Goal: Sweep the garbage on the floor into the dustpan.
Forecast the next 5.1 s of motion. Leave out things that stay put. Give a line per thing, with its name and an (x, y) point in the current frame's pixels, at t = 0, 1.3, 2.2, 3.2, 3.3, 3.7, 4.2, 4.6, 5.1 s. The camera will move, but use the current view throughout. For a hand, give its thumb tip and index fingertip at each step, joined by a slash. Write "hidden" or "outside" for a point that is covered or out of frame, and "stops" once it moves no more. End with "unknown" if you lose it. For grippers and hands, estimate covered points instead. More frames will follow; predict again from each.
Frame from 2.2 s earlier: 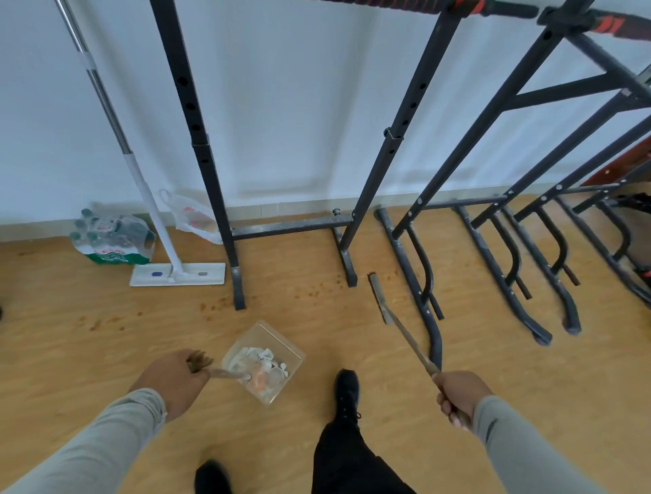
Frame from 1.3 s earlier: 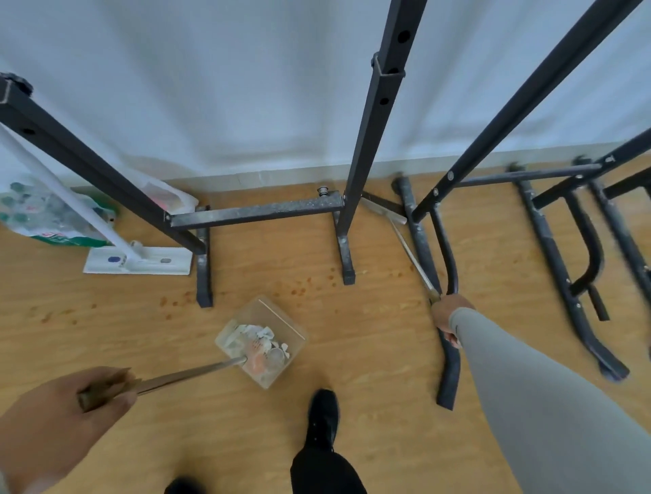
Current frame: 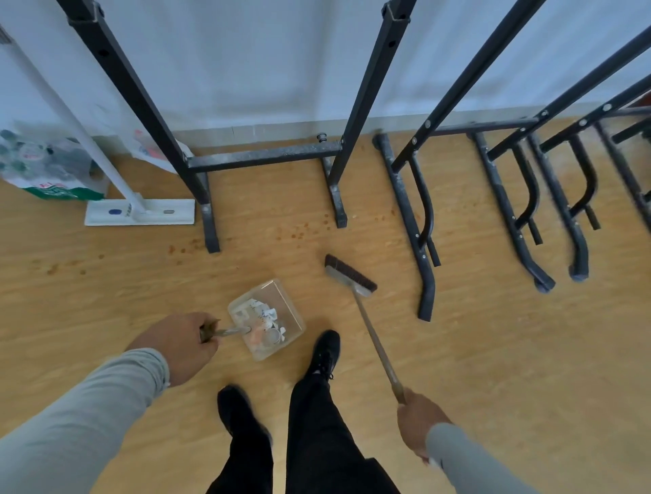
clear long-handled dustpan: (264, 321) (193, 378) (164, 384) (81, 437) (75, 429) (81, 351) (120, 257) (94, 289) (72, 350)
broom with metal handle: (368, 324) (284, 396) (268, 373) (244, 341) (243, 323) (224, 258) (221, 162) (224, 229) (248, 257)
left hand: (217, 332)/(217, 325) (165, 374)/(160, 371) (127, 389)/(130, 386) (3, 446)/(5, 452) outside (15, 377)/(9, 384) (59, 302)/(58, 305) (22, 339)/(27, 332) (0, 383)/(6, 378)
right hand: (406, 402)/(399, 392) (401, 476)/(385, 463) (381, 472)/(370, 465) (334, 420)/(327, 424) (341, 416)/(333, 412) (284, 302)/(276, 305) (254, 204)/(254, 209) (295, 283)/(278, 264) (311, 313)/(310, 304)

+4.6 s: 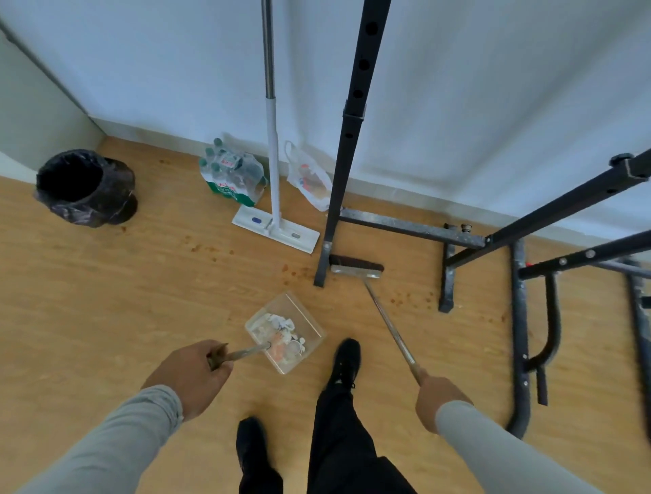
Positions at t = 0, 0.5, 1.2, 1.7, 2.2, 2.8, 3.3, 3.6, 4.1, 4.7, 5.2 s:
clear long-handled dustpan: (283, 334) (253, 383) (311, 321) (286, 347) (203, 401) (172, 411) (163, 414) (158, 429) (154, 467) outside outside
broom with metal handle: (380, 309) (403, 353) (433, 264) (373, 365) (350, 367) (244, 460) (243, 443) (207, 493) outside outside outside
left hand: (229, 359)/(228, 351) (204, 390)/(203, 382) (233, 384)/(239, 365) (244, 351)/(241, 349) (154, 405)/(154, 407) (147, 411)/(150, 408) (141, 417)/(147, 413) (128, 431)/(138, 420) (82, 477)/(95, 446) outside outside
right hand: (441, 401)/(419, 364) (459, 451)/(452, 433) (450, 331)/(444, 307) (396, 478)/(398, 439) (384, 466)/(382, 441) outside outside outside outside outside outside

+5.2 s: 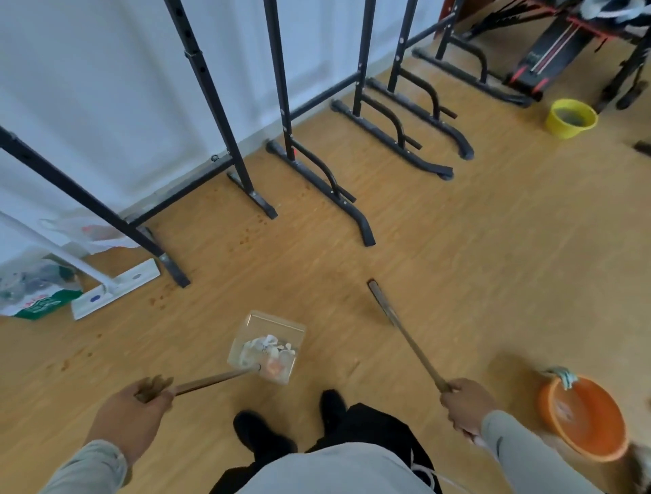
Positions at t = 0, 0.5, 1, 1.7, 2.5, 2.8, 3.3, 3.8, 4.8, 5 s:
clear long-handled dustpan: (265, 349) (284, 352) (270, 355) (260, 367) (231, 389) (226, 383) (219, 384) (219, 384) (227, 384) (233, 383)
broom with metal handle: (408, 338) (362, 298) (388, 339) (349, 351) (334, 370) (297, 399) (312, 371) (311, 378) (353, 404) (396, 385)
left hand: (176, 392)/(166, 399) (195, 418)/(189, 413) (184, 412)/(179, 413) (182, 397)/(178, 391) (206, 395)/(203, 394) (207, 388)/(204, 393) stops
right hand: (452, 403)/(444, 399) (392, 358)/(393, 356) (461, 385)/(451, 381) (412, 430)/(386, 389) (351, 443)/(351, 416) (334, 481)/(323, 451) (347, 439)/(341, 409) (376, 468)/(376, 427) outside/(409, 469) (427, 457)/(425, 450)

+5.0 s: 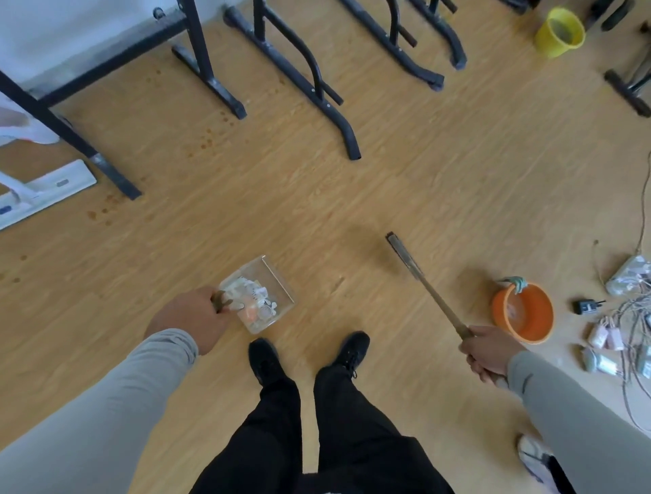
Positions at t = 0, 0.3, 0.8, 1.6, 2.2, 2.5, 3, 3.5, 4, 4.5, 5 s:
clear long-handled dustpan: (255, 295) (265, 293) (251, 299) (242, 313) (237, 337) (274, 340) (327, 433) outside outside outside outside
broom with metal handle: (430, 290) (403, 296) (334, 329) (336, 314) (382, 284) (415, 290) (408, 317) (331, 401) (223, 476) outside outside
left hand: (226, 301)/(219, 305) (226, 300)/(223, 300) (225, 301)/(222, 303) (201, 314)/(197, 307) (159, 363)/(153, 365) (204, 399)/(199, 406) outside outside outside outside outside
right hand: (469, 353)/(461, 347) (416, 351)/(413, 356) (422, 407)/(403, 373) (433, 372)/(423, 341) (430, 318)/(433, 329) (468, 315)/(476, 329) (463, 329)/(470, 334) (396, 380)/(418, 387) (300, 450)/(321, 444) outside (19, 485)/(37, 476)

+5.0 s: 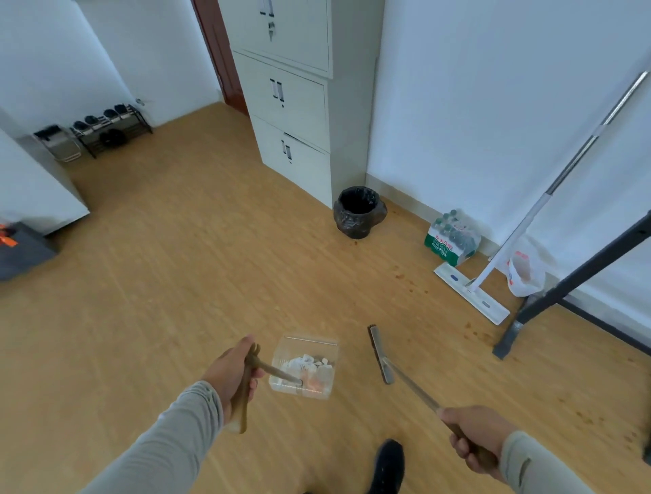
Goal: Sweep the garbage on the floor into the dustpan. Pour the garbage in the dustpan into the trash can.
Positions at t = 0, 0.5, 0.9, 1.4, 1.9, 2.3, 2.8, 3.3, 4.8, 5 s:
clear long-handled dustpan: (303, 369) (286, 316) (274, 274) (264, 233) (308, 164) (335, 143) (332, 112) (319, 92) (327, 100) (326, 102)
broom with metal handle: (409, 383) (389, 323) (353, 284) (348, 225) (387, 201) (403, 187) (381, 154) (354, 132) (347, 125) (344, 124)
left hand: (253, 334)/(260, 355) (240, 298)/(243, 316) (222, 252)/(228, 265) (246, 215)/(246, 224) (282, 149)/(276, 166) (292, 148)/(293, 149) (298, 101)/(292, 108) (290, 91)/(297, 90) (298, 110)/(302, 112) (293, 114)/(299, 116)
right hand: (441, 424)/(452, 438) (420, 356)/(429, 367) (379, 311)/(383, 316) (375, 255)/(373, 257) (404, 244)/(402, 244) (413, 223)/(413, 225) (384, 183)/(385, 183) (354, 155)/(353, 157) (343, 150)/(343, 148) (341, 148)/(340, 146)

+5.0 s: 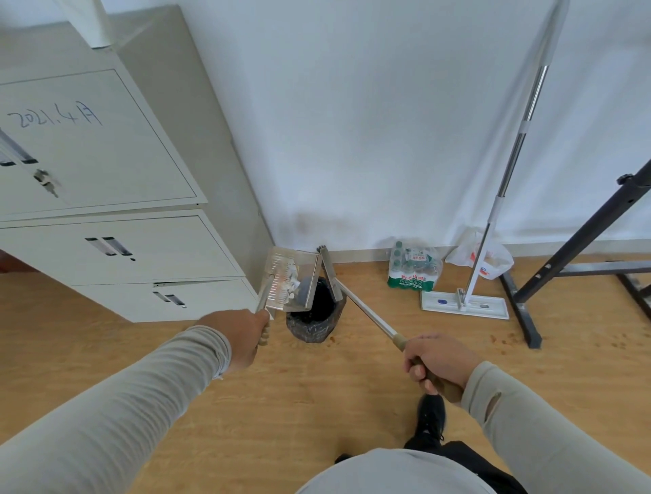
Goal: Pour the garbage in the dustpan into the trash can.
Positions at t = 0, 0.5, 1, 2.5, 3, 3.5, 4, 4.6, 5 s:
clear long-handled dustpan: (289, 280) (286, 283) (287, 281) (291, 284) (290, 278) (290, 282) (295, 282) (317, 281) (335, 287)
broom with metal handle: (366, 309) (364, 311) (366, 313) (367, 316) (366, 311) (364, 314) (369, 318) (397, 317) (413, 322)
left hand: (250, 339)/(260, 333) (250, 340)/(258, 330) (252, 340)/(260, 329) (254, 349)/(267, 330) (256, 345)/(268, 326) (255, 349)/(270, 330) (262, 367)/(277, 342) (300, 387)/(304, 365) (321, 394)/(323, 372)
right hand: (406, 358)/(404, 357) (401, 359)/(400, 360) (402, 360)/(401, 361) (401, 365)/(399, 367) (402, 363)/(396, 361) (398, 368)/(396, 367) (400, 371)/(395, 368) (431, 368)/(425, 366) (446, 372)/(434, 370)

